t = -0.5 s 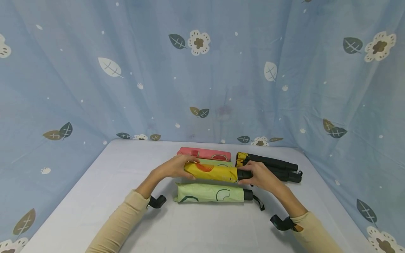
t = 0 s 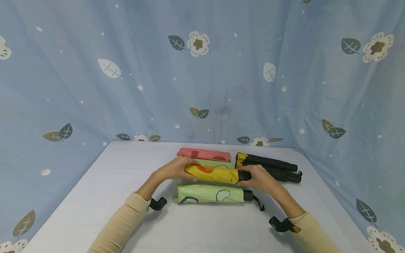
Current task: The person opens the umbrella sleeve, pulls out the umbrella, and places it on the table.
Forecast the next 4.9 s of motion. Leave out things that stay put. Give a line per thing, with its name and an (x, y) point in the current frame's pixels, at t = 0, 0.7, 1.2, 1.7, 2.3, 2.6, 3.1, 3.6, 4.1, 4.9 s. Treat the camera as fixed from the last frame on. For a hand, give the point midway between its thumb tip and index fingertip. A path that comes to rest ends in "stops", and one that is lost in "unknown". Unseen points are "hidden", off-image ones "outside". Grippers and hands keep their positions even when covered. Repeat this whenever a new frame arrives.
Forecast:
yellow patterned umbrella sleeve: (213, 174) (211, 173) (211, 173) (210, 173) (209, 173) (209, 173) (208, 173) (211, 173) (213, 171) (204, 169)
black folded umbrella with red tip: (244, 176) (244, 173) (246, 172) (247, 172) (248, 173) (249, 173) (252, 174) (257, 175) (260, 173) (263, 173)
left hand: (197, 175) (197, 175) (197, 175) (195, 174) (194, 175) (194, 174) (192, 174) (192, 174) (187, 171) (178, 172)
right hand: (236, 179) (237, 175) (240, 174) (245, 174) (249, 175) (250, 175) (257, 176) (266, 178) (269, 177) (282, 178)

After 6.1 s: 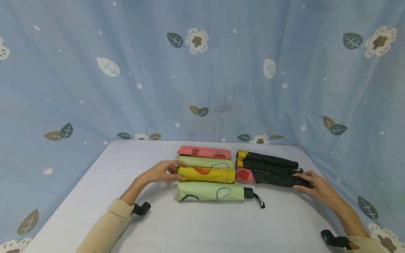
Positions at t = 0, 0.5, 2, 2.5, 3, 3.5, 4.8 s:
left hand: (181, 174) (176, 173) (190, 182) (192, 188) (194, 194) stops
right hand: (296, 183) (297, 186) (262, 184) (253, 191) (249, 195) (248, 197) (248, 194)

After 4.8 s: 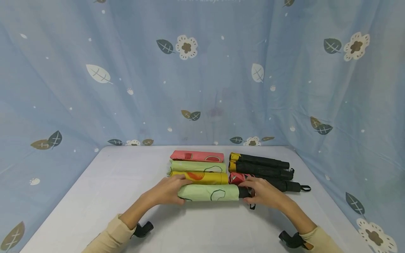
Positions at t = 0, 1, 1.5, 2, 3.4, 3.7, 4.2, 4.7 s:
right hand: (240, 195) (234, 192) (234, 194) (232, 194) (240, 192) (241, 190) (245, 190) (255, 190)

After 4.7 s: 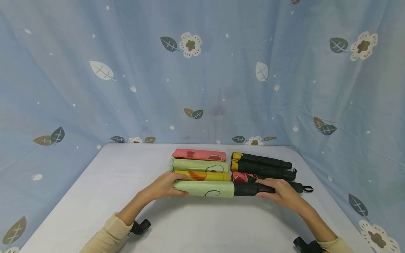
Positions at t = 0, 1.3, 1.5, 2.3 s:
black folded umbrella with yellow tip: (252, 189) (268, 191) (270, 192) (272, 192)
left hand: (188, 191) (183, 187) (183, 187) (181, 184)
right hand: (257, 190) (288, 194) (289, 195) (293, 197)

